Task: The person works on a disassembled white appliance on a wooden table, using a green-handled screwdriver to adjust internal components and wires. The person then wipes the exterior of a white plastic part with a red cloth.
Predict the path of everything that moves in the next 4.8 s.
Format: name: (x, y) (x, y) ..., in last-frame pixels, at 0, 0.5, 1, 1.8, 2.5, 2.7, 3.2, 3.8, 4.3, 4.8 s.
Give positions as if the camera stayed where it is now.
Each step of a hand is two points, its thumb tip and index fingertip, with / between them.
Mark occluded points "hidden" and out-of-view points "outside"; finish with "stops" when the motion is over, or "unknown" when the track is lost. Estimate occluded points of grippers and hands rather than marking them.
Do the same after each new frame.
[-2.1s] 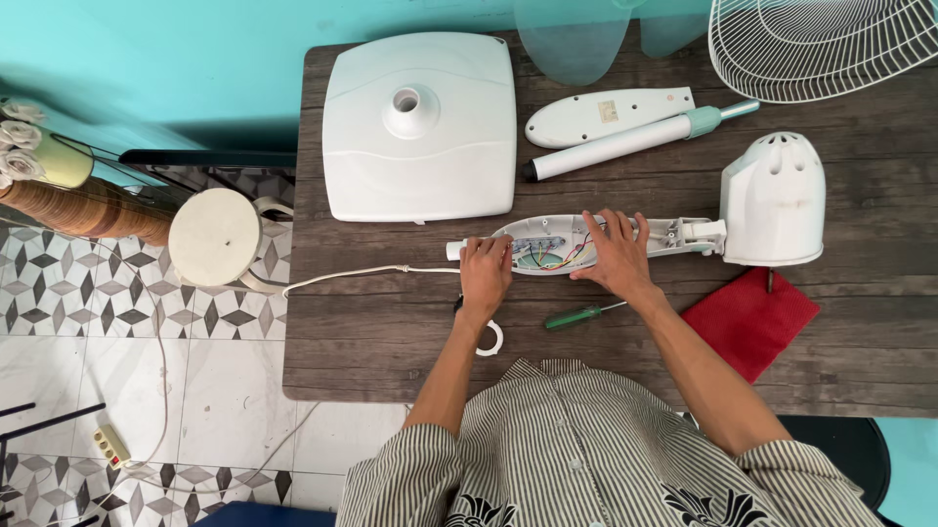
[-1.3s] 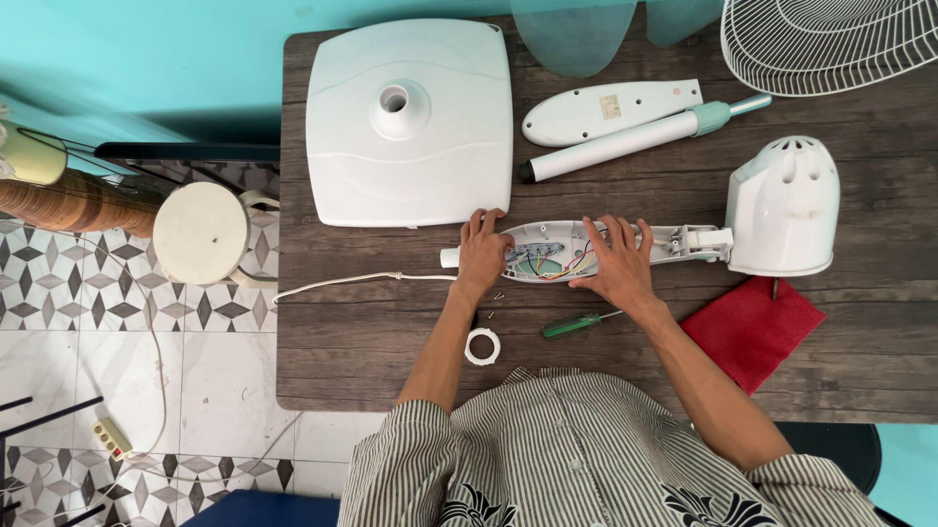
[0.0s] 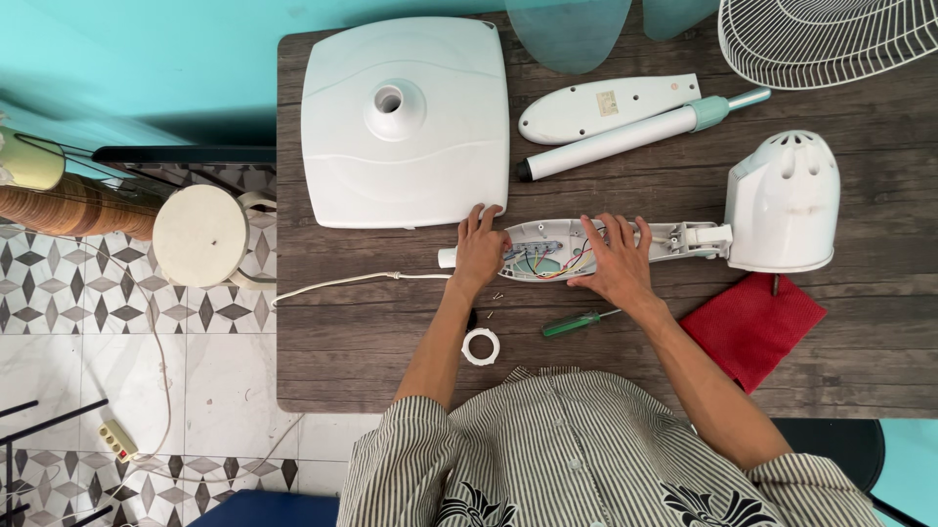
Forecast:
left hand: (503, 251)/(507, 248) (502, 250)/(506, 247) (504, 252)/(508, 248) (503, 253)/(507, 248) (505, 247)/(495, 239) (503, 246)/(495, 234) (504, 246)/(495, 233) (505, 250)/(497, 234) (500, 249)/(496, 239) (527, 295)/(498, 229)

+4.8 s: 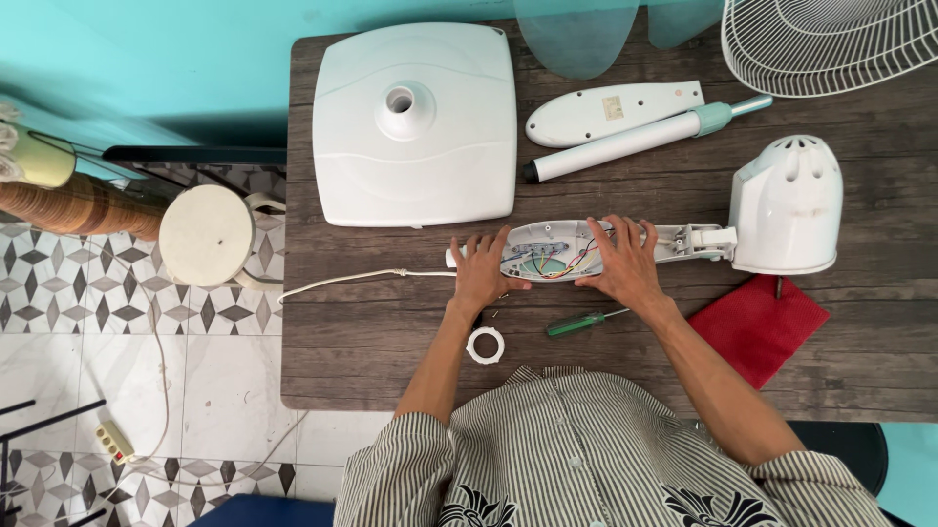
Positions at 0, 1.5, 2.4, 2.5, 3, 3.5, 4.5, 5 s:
green-handled screwdriver: (586, 321) (604, 314) (583, 240) (577, 234) (546, 236) (539, 237) (532, 238) (520, 238)
right hand: (578, 288)/(591, 222) (592, 332)/(577, 310) (590, 252)/(605, 226) (580, 245)/(603, 217) (550, 246)/(561, 216) (545, 244)/(554, 217) (533, 244)/(539, 213) (526, 247)/(513, 210)

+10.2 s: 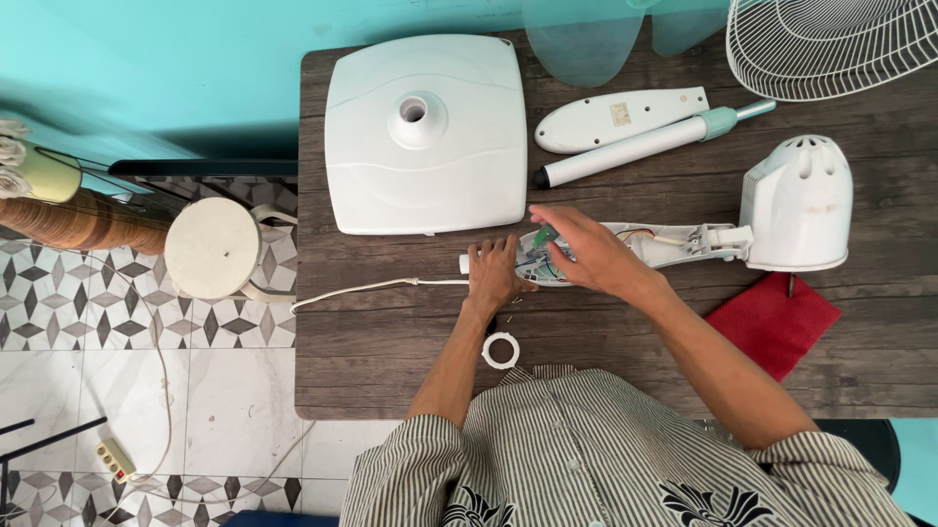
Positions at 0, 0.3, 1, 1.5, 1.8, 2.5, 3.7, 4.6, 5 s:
right hand: (549, 248)/(533, 207) (540, 247)/(533, 209) (551, 247)/(530, 202) (540, 254)/(529, 211) (533, 256)/(523, 224) (541, 255)/(526, 215) (547, 254)/(529, 212) (543, 246)/(538, 201) (536, 253)/(527, 217)

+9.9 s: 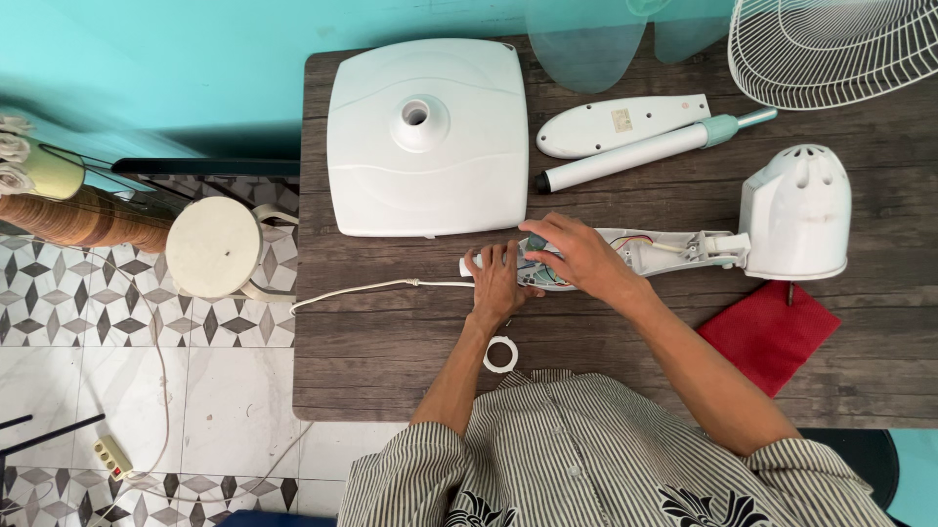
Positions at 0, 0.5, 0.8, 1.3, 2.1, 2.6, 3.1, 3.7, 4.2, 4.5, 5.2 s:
right hand: (531, 260)/(524, 227) (535, 245)/(528, 200) (533, 253)/(525, 212) (528, 248)/(528, 205) (536, 250)/(526, 211) (541, 250)/(528, 210) (532, 254)/(524, 210) (530, 253)/(524, 219) (539, 250)/(524, 211) stops

